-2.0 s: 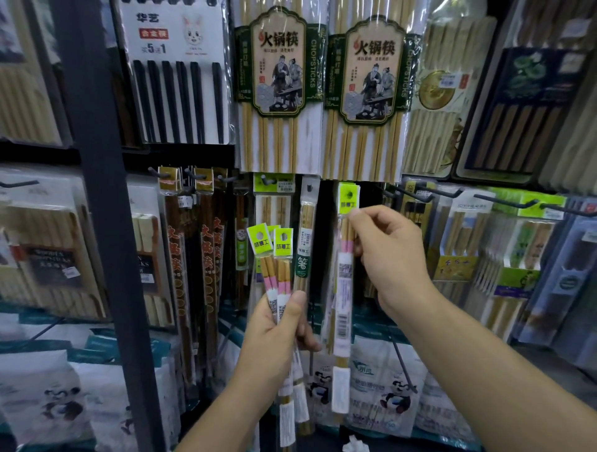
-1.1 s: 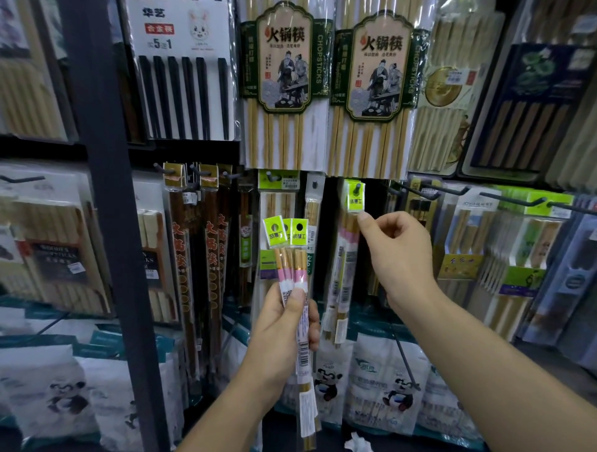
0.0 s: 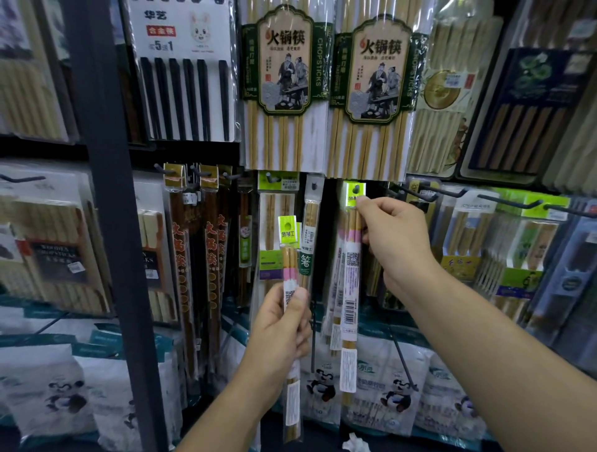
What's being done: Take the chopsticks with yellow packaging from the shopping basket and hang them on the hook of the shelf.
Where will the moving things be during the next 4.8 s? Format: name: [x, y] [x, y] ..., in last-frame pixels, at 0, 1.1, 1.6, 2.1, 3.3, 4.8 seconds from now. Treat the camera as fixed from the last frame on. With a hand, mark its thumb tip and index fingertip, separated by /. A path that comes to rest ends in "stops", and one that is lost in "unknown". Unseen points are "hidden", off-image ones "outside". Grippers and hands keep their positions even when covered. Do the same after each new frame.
chopstick pack with yellow tag: hidden [336, 299] [346, 288] [347, 280] hidden hidden
bunch of yellow-tagged chopstick packs: [291, 326] [299, 327] [297, 324] [297, 324] [348, 284] [344, 262]
left hand: [305, 291]/[307, 300] [303, 289]/[314, 302] [304, 291]/[315, 305] [301, 290]/[318, 299] [347, 255]/[346, 251] [334, 279]/[329, 255]
right hand: [363, 197]/[352, 218] [354, 212]/[342, 232] [363, 198]/[352, 218] [361, 203]/[359, 225] [359, 198]/[359, 221] [373, 270]/[362, 259]

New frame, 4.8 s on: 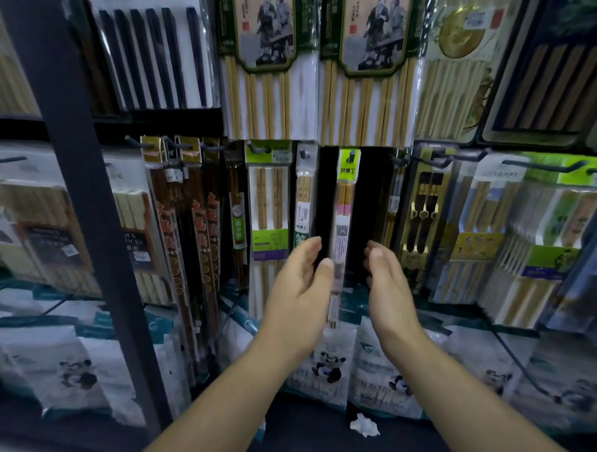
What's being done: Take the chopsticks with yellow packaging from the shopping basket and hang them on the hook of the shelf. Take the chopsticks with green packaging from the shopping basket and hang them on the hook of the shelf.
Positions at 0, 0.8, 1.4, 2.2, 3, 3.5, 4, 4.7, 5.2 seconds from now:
left hand: [328, 258]/[325, 231] outside outside outside outside outside outside outside outside
right hand: [376, 247]/[365, 235] outside outside outside outside outside outside outside outside

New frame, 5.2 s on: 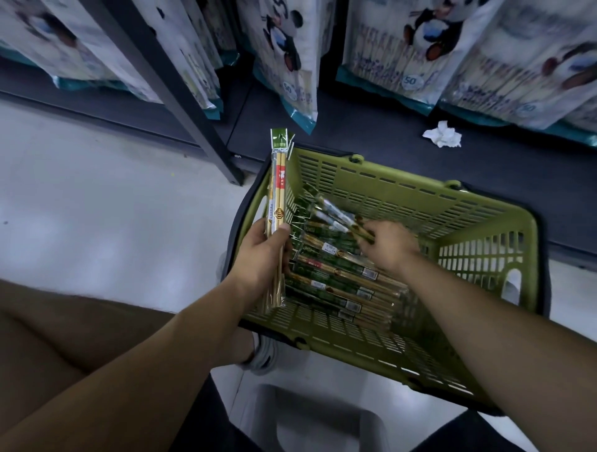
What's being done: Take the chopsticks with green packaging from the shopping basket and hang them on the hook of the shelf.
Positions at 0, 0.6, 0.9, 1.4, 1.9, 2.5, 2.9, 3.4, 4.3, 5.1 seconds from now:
bunch of green chopstick packs: [277, 219] [289, 224] [292, 233] [287, 229] [290, 228] [290, 229] [288, 231] [313, 229] hidden hidden
left hand: [285, 224]/[287, 230] [297, 225]/[302, 208] [301, 221]/[304, 216] [297, 226]/[292, 216] [300, 227]/[297, 218] [300, 228]/[296, 219] [296, 230]/[293, 220] [323, 219]/[317, 207] unknown
right hand: [360, 239]/[362, 239] [301, 240]/[300, 231] [302, 242]/[299, 242] [358, 241]/[361, 220] [362, 250]/[363, 237] [356, 245]/[362, 231] [356, 247]/[360, 230] [325, 242]/[334, 206] unknown

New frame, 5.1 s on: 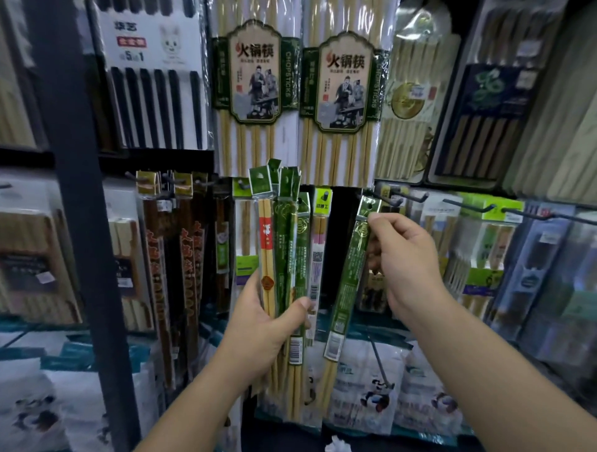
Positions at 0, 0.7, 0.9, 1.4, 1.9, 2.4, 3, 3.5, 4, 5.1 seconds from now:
bunch of green chopstick packs: [283, 294] [293, 301] [299, 303] [305, 310] [298, 307] [303, 308] [298, 308] stops
green chopstick pack: [345, 298] [356, 279] [353, 258] [355, 271] [355, 271] hidden hidden hidden hidden hidden
green chopstick pack: hidden hidden hidden [343, 294] [357, 287] [350, 270] hidden hidden hidden hidden
green chopstick pack with blue band: hidden hidden hidden hidden hidden hidden [342, 303] [359, 284] [353, 272] hidden
green chopstick pack: hidden hidden hidden hidden hidden hidden hidden hidden [321, 317] [353, 285]
left hand: [319, 298]/[281, 270] [309, 308]/[300, 291] [321, 311]/[309, 297] [329, 317]/[315, 305] [320, 312]/[307, 301] [326, 317]/[310, 299] [318, 314]/[309, 302] [322, 315]/[307, 303] [325, 316]/[311, 304] [315, 302]/[313, 316]
right hand: [370, 215]/[360, 220] [371, 206]/[361, 226] [369, 211]/[369, 220] [361, 211]/[354, 218] [373, 205]/[375, 227] [351, 226]/[348, 231] [358, 221]/[351, 232] [373, 203]/[362, 223] [343, 231]/[339, 232] [377, 202]/[372, 229]

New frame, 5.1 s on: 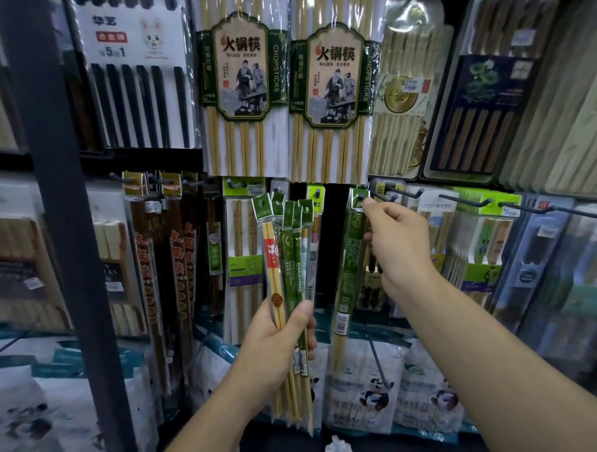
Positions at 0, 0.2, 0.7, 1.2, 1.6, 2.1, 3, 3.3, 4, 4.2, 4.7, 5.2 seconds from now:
green chopstick pack with blue band: hidden hidden [313, 306] [357, 291] [363, 285] [345, 271] hidden hidden hidden hidden hidden hidden
green chopstick pack: hidden hidden hidden hidden [303, 316] [313, 322] [352, 291] [357, 288] [347, 277] stops
green chopstick pack with blue band: hidden hidden hidden hidden hidden hidden hidden hidden [305, 309] [309, 309] [375, 299] [366, 291]
left hand: [308, 303]/[308, 317] [311, 301]/[306, 314] [316, 310]/[311, 314] [305, 305]/[308, 313] [316, 313]/[307, 315] [332, 321]/[313, 306] [322, 310]/[314, 317] [307, 300]/[307, 306] [318, 307]/[312, 315] [318, 304]/[316, 313] [305, 303]/[310, 318] [308, 305]/[310, 315]
right hand: [371, 198]/[367, 227] [365, 207]/[362, 222] [332, 224]/[326, 236] [370, 201]/[361, 222] [367, 202]/[364, 227] [316, 237]/[314, 249] [367, 199]/[363, 225] [365, 202]/[361, 225] [320, 240]/[317, 242] [328, 239]/[329, 245] [369, 206]/[359, 229] [366, 202]/[379, 238]

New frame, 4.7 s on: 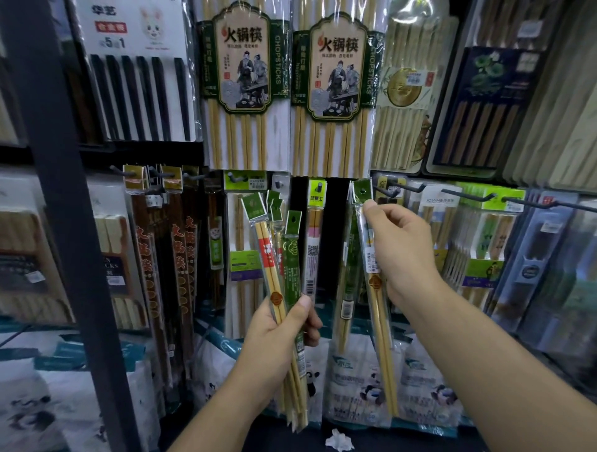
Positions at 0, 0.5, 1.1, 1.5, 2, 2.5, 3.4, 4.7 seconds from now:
green chopstick pack with blue band: [377, 294] [367, 285] [349, 272] [349, 272] hidden hidden hidden hidden
green chopstick pack: [294, 317] [295, 318] [308, 320] [334, 295] [358, 286] [344, 269] hidden hidden
green chopstick pack: hidden hidden hidden hidden [299, 324] [304, 316] [350, 262] [344, 269]
green chopstick pack with red label: hidden hidden hidden hidden [292, 305] [293, 306] [295, 307] [305, 315]
left hand: [307, 297]/[311, 313] [309, 299]/[311, 310] [327, 316]/[316, 304] [292, 286]/[309, 318] [309, 297]/[316, 308] [318, 303]/[308, 318] [307, 299]/[315, 320] [321, 308]/[321, 316]
right hand: [371, 200]/[361, 224] [368, 197]/[381, 233] [312, 242]/[312, 246] [352, 214]/[348, 220] [367, 199]/[363, 222] [335, 217]/[331, 236] [369, 188]/[364, 197] [321, 233]/[315, 241]

